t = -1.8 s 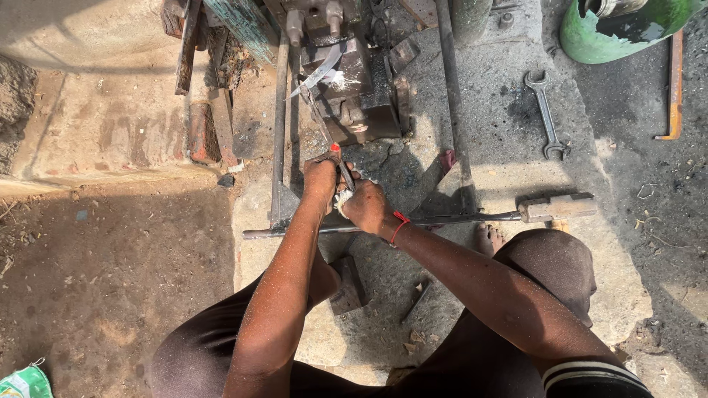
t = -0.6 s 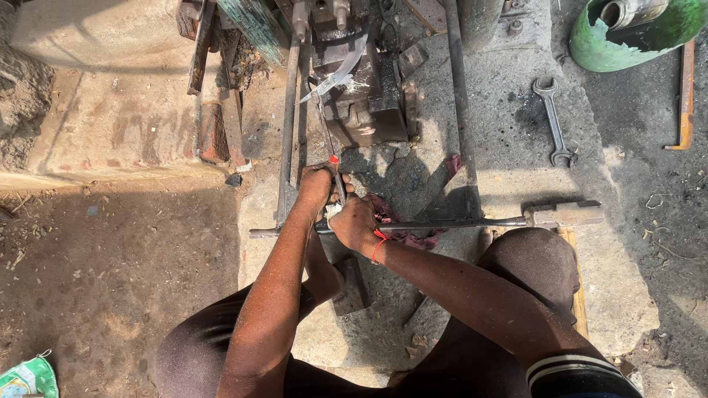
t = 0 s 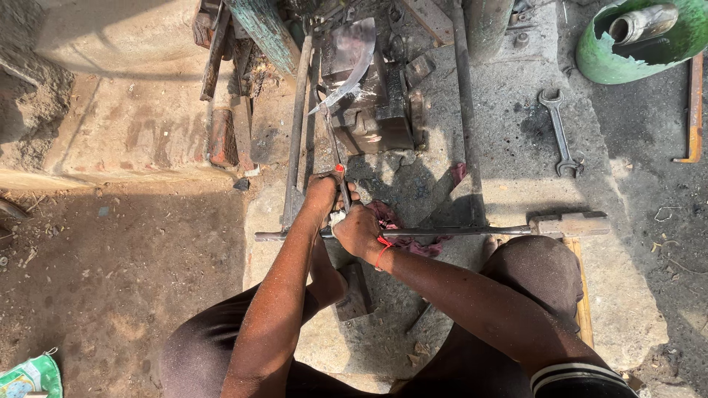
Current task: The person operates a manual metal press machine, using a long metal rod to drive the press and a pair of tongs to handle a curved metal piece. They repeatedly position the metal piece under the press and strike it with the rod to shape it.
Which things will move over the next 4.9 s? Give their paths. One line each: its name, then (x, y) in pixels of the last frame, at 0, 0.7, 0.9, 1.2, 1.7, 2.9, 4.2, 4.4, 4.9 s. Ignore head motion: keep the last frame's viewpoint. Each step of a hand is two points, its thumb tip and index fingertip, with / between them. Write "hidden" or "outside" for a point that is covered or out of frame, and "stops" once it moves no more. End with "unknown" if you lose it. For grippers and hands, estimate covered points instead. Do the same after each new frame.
long metal tongs: (337, 159) (341, 145) (343, 133) (343, 124) (337, 137) (322, 177) (336, 146) (338, 141) (346, 134)
curved sickle blade with thin tang: (352, 81) (351, 71) (332, 72) (338, 53) (323, 76) (341, 89) (349, 72) (344, 74) (350, 66)
left hand: (340, 166)/(348, 179) (347, 148)/(354, 163) (348, 138)/(355, 149) (354, 129)/(359, 135) (344, 137)/(352, 152) (326, 187)/(332, 197) (341, 153)/(347, 165) (342, 151)/(349, 160) (352, 139)/(357, 152)
right hand: (337, 226)/(345, 225) (348, 208)/(354, 204) (363, 192)/(366, 191) (370, 181)/(374, 184) (356, 193)/(351, 181) (324, 243)/(330, 243) (334, 211)/(345, 207) (341, 209)/(346, 204) (350, 193)/(355, 186)

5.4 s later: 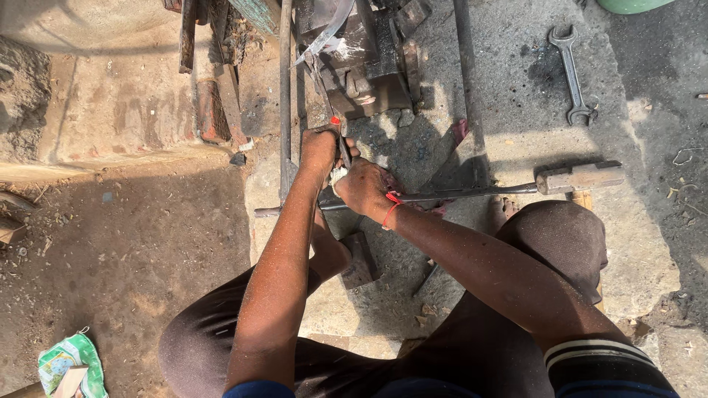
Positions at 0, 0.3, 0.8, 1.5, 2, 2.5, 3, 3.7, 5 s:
long metal tongs: (331, 113) (329, 120) (328, 129) (326, 137) (324, 154) (328, 139) (335, 108) (348, 78) (351, 94)
curved sickle blade with thin tang: (332, 30) (334, 33) (338, 39) (342, 41) (331, 55) (330, 45) (324, 26) (317, 12) (328, 20)
left hand: (336, 122)/(345, 133) (334, 133)/(343, 141) (333, 142)/(341, 151) (330, 146)/(339, 163) (330, 165)/(339, 176) (333, 147)/(344, 162) (342, 114)/(350, 125) (357, 80)/(366, 88) (361, 95)/(371, 108)
right hand: (339, 182)/(344, 176) (339, 196)/(341, 194) (333, 205)/(341, 196) (328, 217)/(337, 216) (328, 228)/(340, 215) (338, 210)/(347, 203) (351, 171)/(359, 164) (385, 133)/(381, 108) (392, 159)/(395, 158)

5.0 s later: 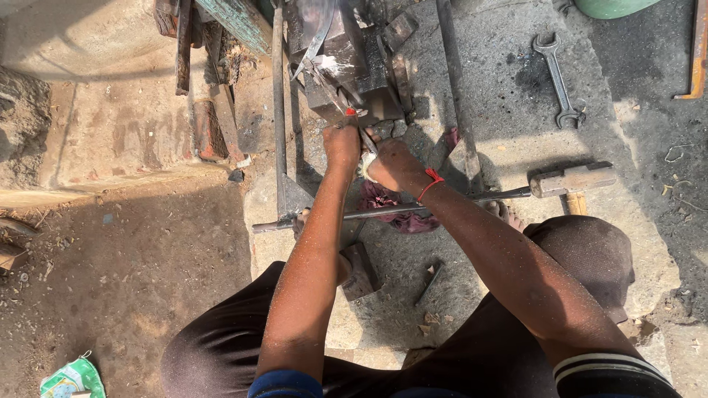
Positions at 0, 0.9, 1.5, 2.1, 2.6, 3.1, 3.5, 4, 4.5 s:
long metal tongs: (343, 108) (327, 119) (320, 132) (325, 152) (366, 191) (510, 109) (555, 61) (549, 73) (546, 71)
curved sickle blade with thin tang: (317, 40) (312, 51) (324, 43) (335, 53) (356, 86) (528, 20) outside outside outside
left hand: (353, 109)/(363, 121) (335, 127)/(342, 140) (326, 142)/(334, 155) (332, 160)/(340, 174) (373, 207)/(379, 214) (274, 201)/(271, 183) (294, 232)/(295, 229) (293, 235)/(292, 237) (288, 240)/(295, 231)
right hand: (386, 170)/(389, 168) (341, 183)/(343, 165) (325, 198)/(329, 186) (323, 220)/(331, 218) (372, 261)/(377, 251) (509, 149)/(512, 164) (544, 99)/(550, 113) (545, 110)/(552, 120) (541, 108)/(548, 118)

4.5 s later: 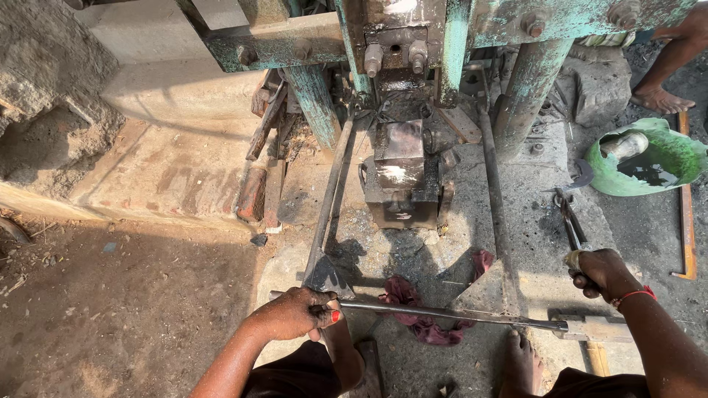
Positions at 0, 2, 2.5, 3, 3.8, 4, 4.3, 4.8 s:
long metal tongs: (573, 229) (539, 250) (550, 202) (544, 208) (506, 233) (477, 199) (471, 199) (458, 197)
curved sickle blade with thin tang: (584, 177) (535, 185) stops
curved sickle blade with wide tang: hidden hidden hidden hidden (460, 180) (438, 158) (437, 142) (414, 154)
right hand: (567, 258)/(574, 268) (541, 270)/(540, 274) (550, 208)/(535, 211) (560, 188)/(552, 195) (556, 276)/(549, 264) (498, 240)/(506, 243) (479, 243)/(479, 239) (476, 240)/(481, 232)

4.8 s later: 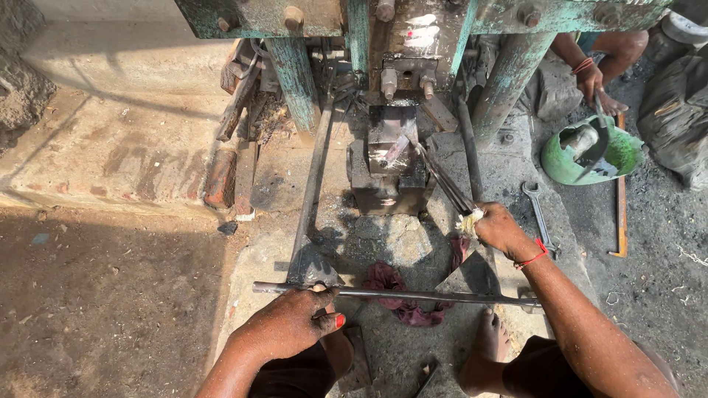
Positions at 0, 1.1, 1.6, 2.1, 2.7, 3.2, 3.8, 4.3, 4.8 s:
long metal tongs: (445, 182) (432, 195) (444, 199) (439, 196) (436, 202) (426, 182) (431, 189) (441, 200) (463, 211)
curved sickle blade with wide tang: (403, 139) (397, 123) (394, 131) (401, 129) (399, 137) (398, 129) (414, 140) (413, 143) (417, 150)
left hand: (341, 322)/(335, 305) (335, 314)/(330, 300) (345, 313)/(340, 289) (382, 257)/(377, 245) (449, 210)/(444, 214) (439, 200)/(434, 200) (441, 208)/(438, 209) (457, 219)/(454, 225) (478, 226)/(476, 231)
right hand: (462, 224)/(465, 216) (425, 223)/(412, 222) (443, 221)/(437, 211) (436, 221)/(432, 199) (439, 241)/(437, 221) (427, 227)/(426, 208) (431, 238)/(429, 220) (447, 254)/(445, 243) (476, 255)/(469, 238)

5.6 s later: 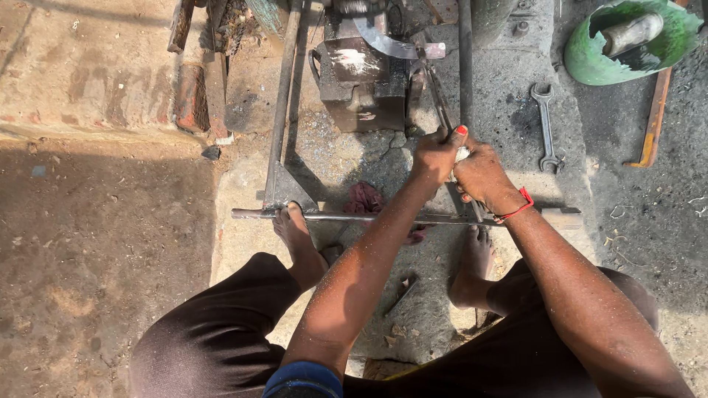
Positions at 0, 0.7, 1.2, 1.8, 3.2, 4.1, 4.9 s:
long metal tongs: (441, 113) (414, 90) (417, 96) (430, 107) (434, 114) (403, 88) (416, 101)
curved sickle blade with wide tang: (386, 45) (369, 25) (376, 32) (372, 41) (396, 37) (395, 20) (398, 34)
left hand: (464, 131)/(457, 140) (428, 109)/(430, 120) (430, 114)/(433, 124) (447, 123)/(452, 137) (447, 135)/(447, 144) (407, 109)/(401, 114) (430, 121)/(428, 127)
right hand: (458, 169)/(452, 143) (416, 142)/(415, 126) (419, 151)/(420, 133) (432, 162)/(435, 138) (428, 166)/(432, 147) (380, 131)/(390, 112) (416, 155)/(419, 136)

